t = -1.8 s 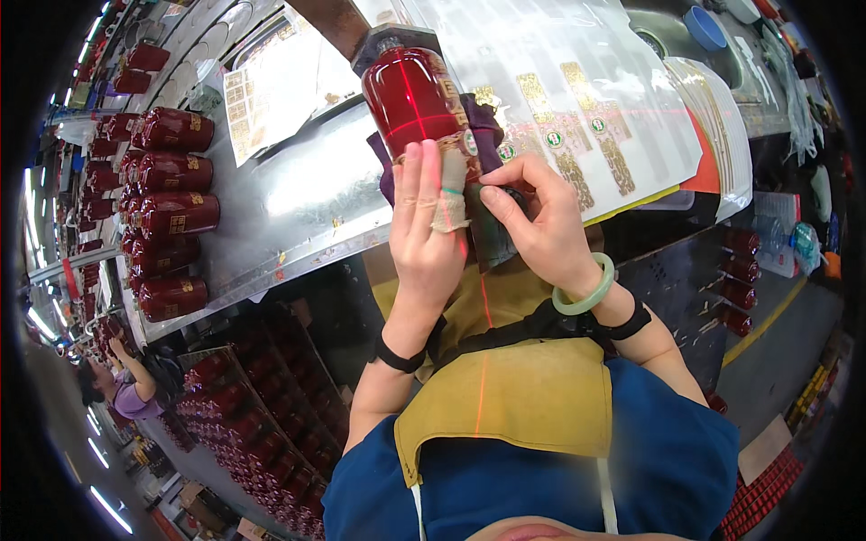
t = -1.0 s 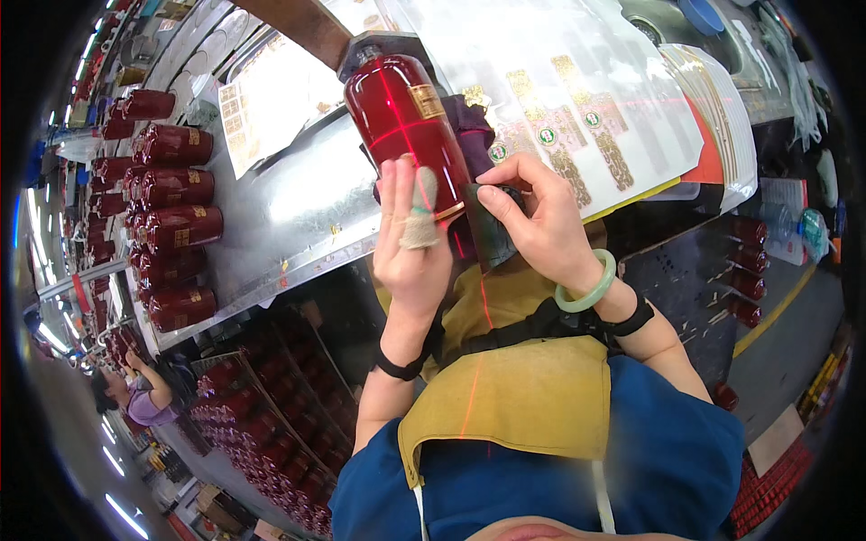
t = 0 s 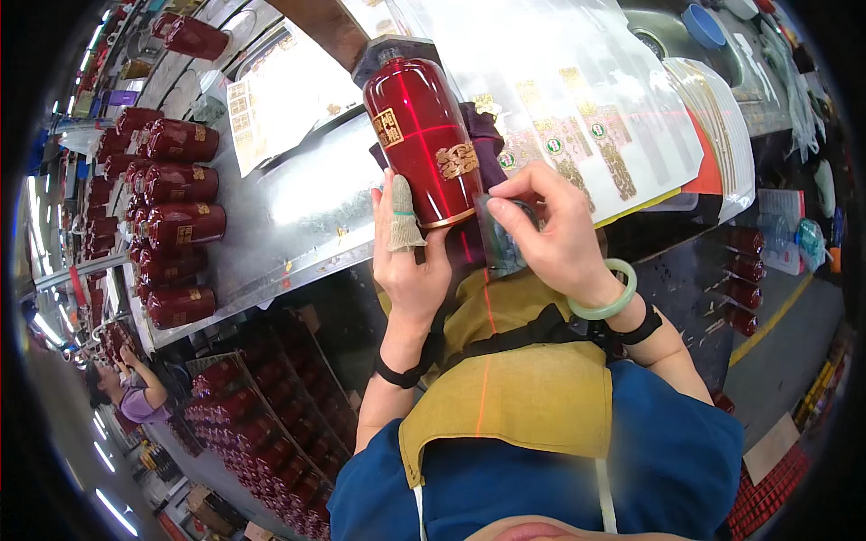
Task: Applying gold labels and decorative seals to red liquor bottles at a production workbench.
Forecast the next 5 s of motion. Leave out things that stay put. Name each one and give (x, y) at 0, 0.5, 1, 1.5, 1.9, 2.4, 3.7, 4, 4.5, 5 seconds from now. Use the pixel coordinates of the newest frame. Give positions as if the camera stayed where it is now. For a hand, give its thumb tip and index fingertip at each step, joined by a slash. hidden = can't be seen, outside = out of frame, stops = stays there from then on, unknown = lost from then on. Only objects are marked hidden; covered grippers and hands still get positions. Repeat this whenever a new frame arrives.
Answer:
red liquor bottle with gold labels: (421, 138) (425, 141) (542, 230) (719, 275) (731, 248) hidden hidden hidden hidden hidden
red liquor bottle with gold labels: hidden hidden hidden hidden hidden hidden (155, 286) (88, 329) (347, 242) (438, 156)
dark green scraper card: (505, 238) (535, 148) (596, 101) hidden hidden hidden hidden hidden hidden hidden
left hand: (436, 218)/(401, 178) (390, 118)/(368, 106) (511, 219)/(486, 123) (584, 173)/(572, 79) (417, 143)/(407, 107) (359, 198)/(343, 162) (140, 292)/(141, 292) (78, 343)/(76, 336) (266, 202)/(261, 180) (360, 162)/(306, 111)
right hand: (498, 199)/(504, 193) (534, 122)/(523, 116) (561, 132)/(562, 103) (737, 283)/(736, 282) (738, 253)/(738, 254) (745, 237)/(743, 241) (725, 146)/(732, 132) (671, 110)/(669, 88) (393, 282)/(346, 124) (418, 112)/(423, 147)

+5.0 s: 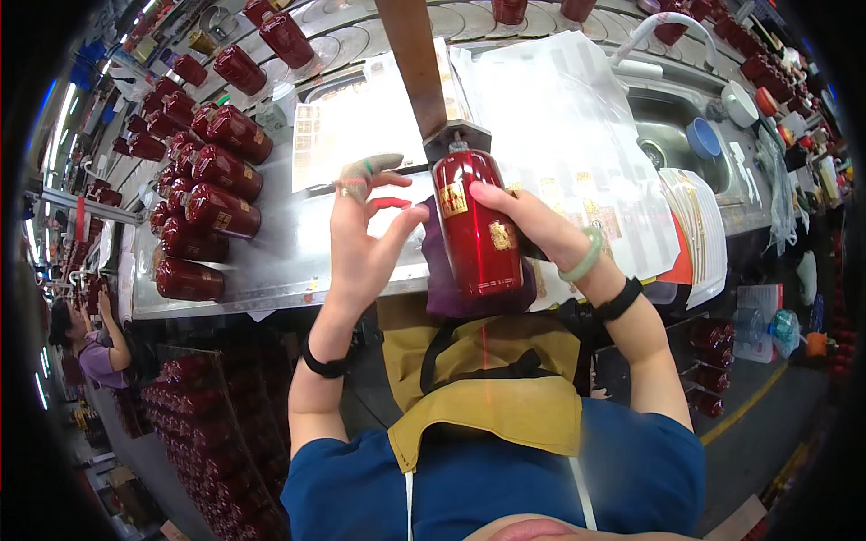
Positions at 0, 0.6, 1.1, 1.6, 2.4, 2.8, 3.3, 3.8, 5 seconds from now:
red liquor bottle with gold labels: (478, 223) (466, 211) (462, 214) (461, 214) (467, 211) stops
dark green scraper card: hidden hidden hidden hidden hidden (607, 253) (563, 271) (550, 274) (536, 279)
thin gold decal strip: hidden hidden hidden hidden (690, 205) (559, 251) (509, 275) (494, 275) (486, 278)
left hand: (429, 212)/(398, 160) (471, 273)/(436, 221) (478, 271)/(435, 215) (470, 271)/(434, 215) (476, 272)/(441, 221) (473, 276)/(438, 224) (468, 282)/(435, 226) (469, 274)/(439, 227) (458, 277)/(438, 237)
right hand: (475, 187)/(464, 213) (496, 196)/(516, 166) (694, 184)/(705, 186) (702, 193)/(706, 192) (695, 184)/(686, 179) (579, 248)/(565, 236) (522, 274)/(516, 261) (511, 269)/(514, 262) (501, 275)/(511, 276)

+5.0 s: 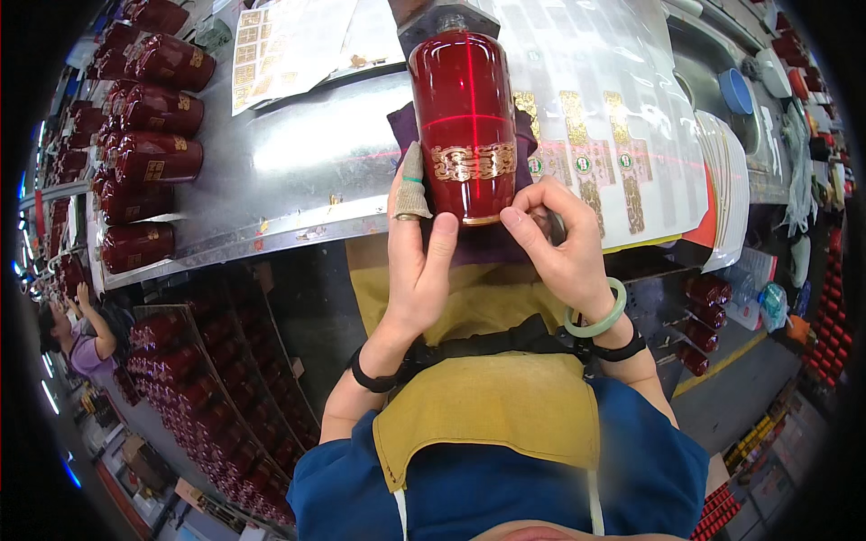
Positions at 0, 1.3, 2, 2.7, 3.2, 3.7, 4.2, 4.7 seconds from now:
dark green scraper card: (552, 226) (547, 227) (553, 213) (559, 201) (563, 202) (584, 205) (579, 206) (578, 202)
thin gold decal strip: (483, 219) (480, 219) (517, 211) (498, 215) (489, 219) (500, 216) (494, 217) (512, 213)
left hand: (445, 215)/(417, 160) (444, 226)/(426, 193) (457, 221)/(471, 213) (448, 216)/(461, 203) (449, 215)/(438, 199) (451, 219)/(455, 202) (447, 209)/(444, 200) (471, 218)/(474, 205)
right hand: (504, 217)/(518, 218) (501, 216)/(520, 216) (616, 202)/(613, 178) (522, 211)/(533, 199) (526, 220)/(536, 216) (539, 216)/(555, 215) (534, 217)/(551, 215) (532, 209)/(552, 209)

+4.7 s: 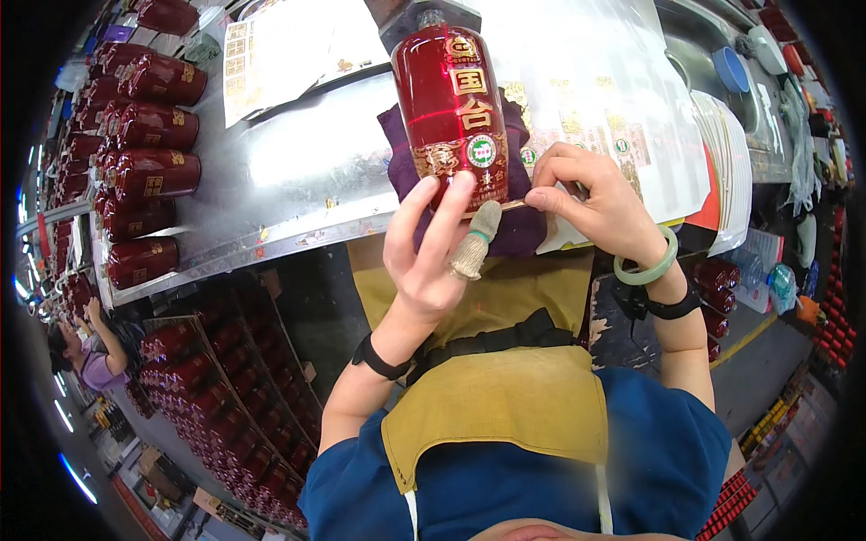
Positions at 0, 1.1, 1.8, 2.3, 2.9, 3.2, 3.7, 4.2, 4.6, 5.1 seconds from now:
dark green scraper card: (574, 191) (565, 197) (563, 200) (564, 195) (562, 196) (560, 192) (562, 197) (555, 200) (554, 200) (573, 187)
thin gold decal strip: (506, 206) (487, 212) (482, 213) (496, 208) (490, 209) (497, 206) (492, 209) (478, 213) (488, 210) (480, 212)
left hand: (465, 213)/(467, 200) (447, 206)/(442, 193) (445, 205)/(437, 188) (454, 215)/(462, 205) (449, 213)/(457, 205) (470, 207)/(472, 195) (455, 210)/(464, 199) (441, 208)/(435, 189) (446, 215)/(449, 186) (439, 209)/(430, 186)
right hand: (526, 200)/(548, 199) (518, 209)/(540, 205) (514, 211)/(537, 205) (517, 207)/(539, 202) (513, 207)/(536, 201) (512, 203)/(534, 200) (514, 204)/(534, 201) (505, 210)/(525, 209) (505, 205)/(524, 205) (522, 187)/(539, 188)

